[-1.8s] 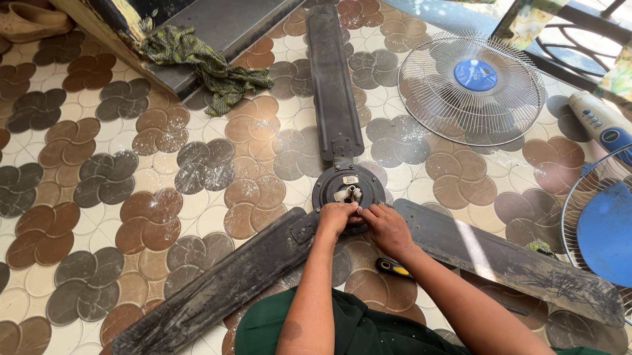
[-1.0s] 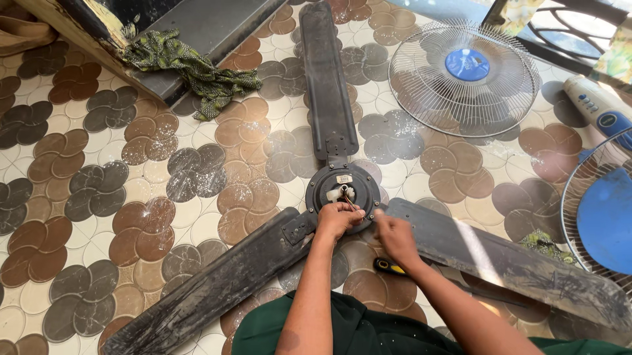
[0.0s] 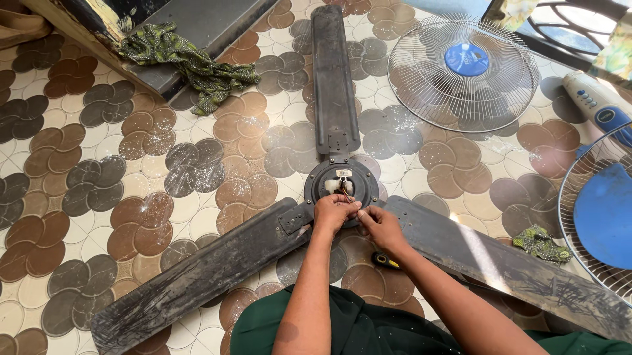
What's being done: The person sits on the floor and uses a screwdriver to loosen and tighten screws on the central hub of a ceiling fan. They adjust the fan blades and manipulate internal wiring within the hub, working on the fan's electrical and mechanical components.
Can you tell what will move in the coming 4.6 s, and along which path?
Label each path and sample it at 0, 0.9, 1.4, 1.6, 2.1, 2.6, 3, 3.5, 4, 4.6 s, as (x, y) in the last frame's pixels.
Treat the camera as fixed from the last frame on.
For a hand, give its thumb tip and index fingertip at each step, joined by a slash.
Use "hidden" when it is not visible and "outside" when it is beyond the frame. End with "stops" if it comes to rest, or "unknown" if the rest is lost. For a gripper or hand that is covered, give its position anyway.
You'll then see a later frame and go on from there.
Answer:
left hand: (359, 202)/(354, 200) (358, 202)/(354, 199) (352, 204)/(356, 199) (355, 199)/(357, 205) (358, 196)/(359, 203) (358, 195)/(359, 204) (356, 194)/(357, 198) (358, 196)/(361, 198) (358, 197)/(360, 201) (350, 193)/(351, 198)
right hand: (361, 212)/(361, 221) (365, 220)/(365, 224) (367, 204)/(365, 210) (369, 211)/(370, 216) (362, 220)/(360, 226) (363, 220)/(362, 229) (372, 240)/(366, 238) (368, 206)/(361, 210) (364, 204)/(363, 210) (363, 224)/(364, 234)

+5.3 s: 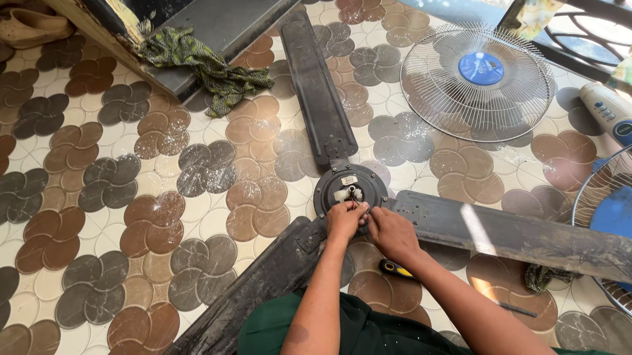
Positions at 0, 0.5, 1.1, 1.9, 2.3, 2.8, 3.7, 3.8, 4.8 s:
right hand: (371, 219)/(378, 219) (375, 225)/(381, 222) (372, 215)/(379, 215) (376, 216)/(365, 234) (369, 236)/(369, 248) (362, 222)/(359, 230) (371, 226)/(362, 231) (370, 227)/(363, 231) (376, 218)/(373, 220)

